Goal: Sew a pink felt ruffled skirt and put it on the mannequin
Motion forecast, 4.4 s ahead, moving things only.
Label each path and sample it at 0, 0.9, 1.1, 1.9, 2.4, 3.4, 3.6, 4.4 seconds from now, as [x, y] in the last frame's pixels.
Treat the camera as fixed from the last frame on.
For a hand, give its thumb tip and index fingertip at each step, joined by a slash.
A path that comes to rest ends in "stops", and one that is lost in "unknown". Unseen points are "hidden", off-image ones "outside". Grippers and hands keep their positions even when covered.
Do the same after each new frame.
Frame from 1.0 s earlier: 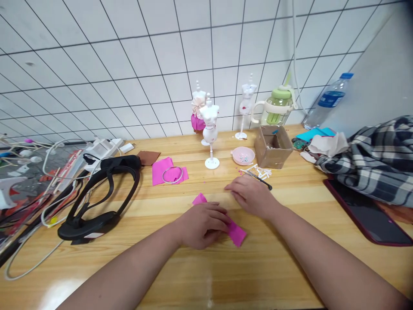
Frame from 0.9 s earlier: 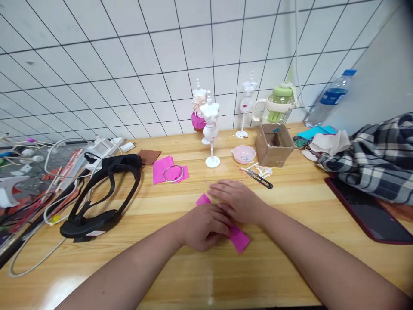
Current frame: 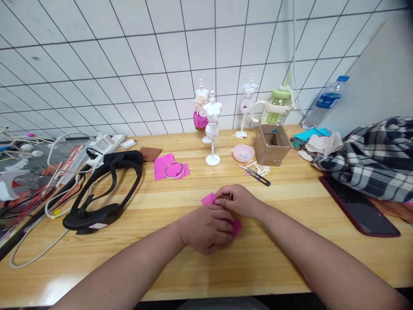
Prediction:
long pink felt strip: [214, 204] [226, 216] [222, 222] [221, 223] stops
left hand: [225, 244]/[233, 250] [214, 190]/[212, 191] [215, 193]/[214, 192] [212, 192]/[213, 192] [210, 191]/[213, 193] [206, 188]/[206, 187] [209, 192]/[207, 193] [210, 194]/[208, 193]
right hand: [216, 201]/[212, 201] [227, 215]/[221, 220] [224, 207]/[219, 211] [222, 191]/[220, 191] [220, 191]/[219, 193] [224, 200]/[217, 198] [222, 198]/[215, 196] [219, 191]/[218, 192]

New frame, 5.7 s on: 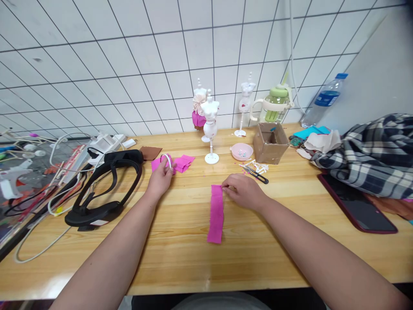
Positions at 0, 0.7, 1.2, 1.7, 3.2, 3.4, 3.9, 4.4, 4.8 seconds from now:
thin white tape roll: [166, 162] [198, 177] [205, 180] [206, 179] [206, 180] [209, 180] [196, 172] [177, 171] [176, 171]
piece of double-sided tape: hidden hidden hidden hidden hidden hidden [209, 182] [233, 163] [237, 158]
left hand: [173, 170]/[168, 155] [206, 192]/[212, 189] [208, 198]/[216, 193] [208, 197]/[214, 195] [208, 197]/[214, 196] [205, 195]/[211, 192] [193, 178]/[195, 183] [181, 173]/[180, 173] [197, 182]/[199, 180]
right hand: [225, 188]/[223, 188] [209, 193]/[205, 182] [211, 197]/[209, 184] [214, 196]/[213, 180] [216, 190]/[214, 183] [222, 181]/[223, 183] [223, 184]/[224, 189] [242, 161]/[236, 165] [241, 171]/[243, 160]

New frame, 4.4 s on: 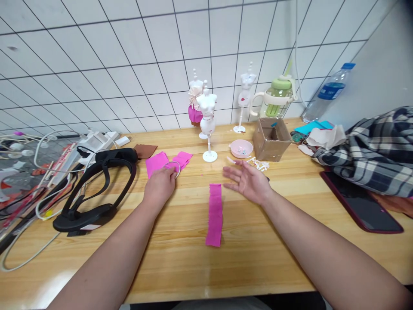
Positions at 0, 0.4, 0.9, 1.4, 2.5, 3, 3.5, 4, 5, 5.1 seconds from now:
piece of double-sided tape: [232, 161] [236, 156] [212, 188] [217, 183] [211, 188] [206, 189] [211, 191] [211, 189] hidden hidden
white tape backing strip: hidden hidden hidden hidden hidden hidden hidden [221, 183] [227, 173] [231, 168]
left hand: [177, 173]/[177, 171] [194, 182]/[196, 180] [203, 192]/[207, 186] [209, 195]/[213, 198] [212, 194]/[217, 194] [209, 191]/[215, 194] [213, 198]/[219, 196] [205, 194]/[208, 202] [191, 181]/[187, 188] [190, 181]/[187, 187]
right hand: [242, 159]/[235, 163] [241, 170]/[243, 159] [222, 187]/[224, 188] [227, 175]/[229, 176] [213, 193]/[211, 193] [213, 195]/[207, 189] [214, 193]/[212, 193] [225, 180]/[228, 182] [239, 168]/[239, 172] [243, 165]/[243, 168]

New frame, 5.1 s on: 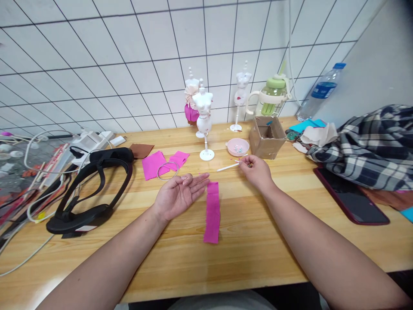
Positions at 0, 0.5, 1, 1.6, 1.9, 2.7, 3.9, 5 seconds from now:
black-handled thread snips: [253, 171] [253, 171] [253, 171] [253, 171] [253, 171] [253, 171] [248, 168] [224, 185]
piece of double-sided tape: hidden hidden [212, 190] [208, 189] [212, 194] [209, 193] [206, 183] [209, 186]
white tape backing strip: [228, 167] [254, 159] [250, 165] [250, 165] [250, 165] [250, 165] hidden hidden
left hand: [187, 180]/[184, 186] [186, 180]/[182, 186] [190, 187]/[185, 194] [193, 191]/[193, 193] [189, 198]/[191, 191] [204, 199]/[209, 196] [204, 191]/[208, 190] [201, 194]/[208, 193]
right hand: [239, 163]/[240, 166] [266, 157]/[262, 155] [212, 195]/[205, 184] [223, 190]/[222, 193] [228, 193]/[234, 195] [213, 192]/[215, 197] [250, 172]/[255, 175] [220, 175]/[219, 190]

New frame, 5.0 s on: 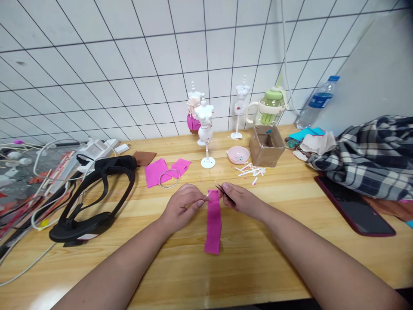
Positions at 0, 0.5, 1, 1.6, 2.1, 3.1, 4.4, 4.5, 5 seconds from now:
long pink felt strip: [214, 222] [214, 222] [214, 222] [214, 222] [214, 222] [217, 218] [219, 214] stops
black-handled thread snips: [225, 194] [226, 191] [226, 187] [232, 184] [233, 187] hidden hidden [234, 194] hidden
left hand: [203, 202]/[210, 201] [205, 205]/[212, 205] [205, 205]/[212, 205] [204, 197]/[194, 168] [209, 198]/[197, 167] [220, 187]/[215, 170] [220, 187]/[215, 172] [218, 184]/[213, 171] [220, 187]/[216, 175]
right hand: [221, 184]/[221, 198] [223, 181]/[223, 195] [224, 181]/[228, 195] [232, 187]/[234, 186] [234, 185]/[231, 185] [220, 189]/[217, 187] [222, 186]/[222, 178] [226, 186]/[225, 179] [223, 190]/[221, 187]

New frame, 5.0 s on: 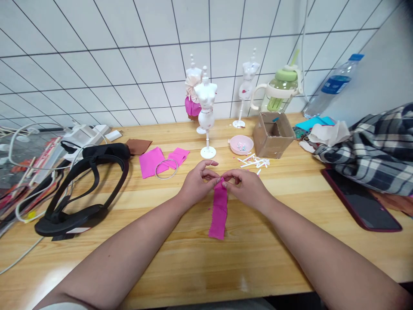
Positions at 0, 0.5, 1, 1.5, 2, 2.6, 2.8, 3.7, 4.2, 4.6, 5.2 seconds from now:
long pink felt strip: [219, 209] [219, 208] [219, 208] [219, 209] [219, 209] [218, 211] [218, 211] [212, 171] stops
left hand: [221, 180]/[217, 166] [218, 178]/[216, 164] [215, 178]/[218, 170] [217, 180]/[219, 172] [217, 184]/[220, 171] [215, 182]/[217, 166] [216, 180]/[216, 164] [223, 191]/[220, 167] [219, 187]/[223, 174] [219, 187]/[220, 173] [216, 185]/[220, 174]
right hand: [224, 182]/[221, 180] [227, 179]/[223, 175] [226, 177]/[223, 176] [225, 178]/[220, 178] [230, 182]/[220, 183] [224, 180]/[223, 178] [224, 182]/[223, 183] [227, 183]/[226, 184] [228, 185]/[224, 183] [226, 184]/[225, 185] [225, 186]/[226, 188]

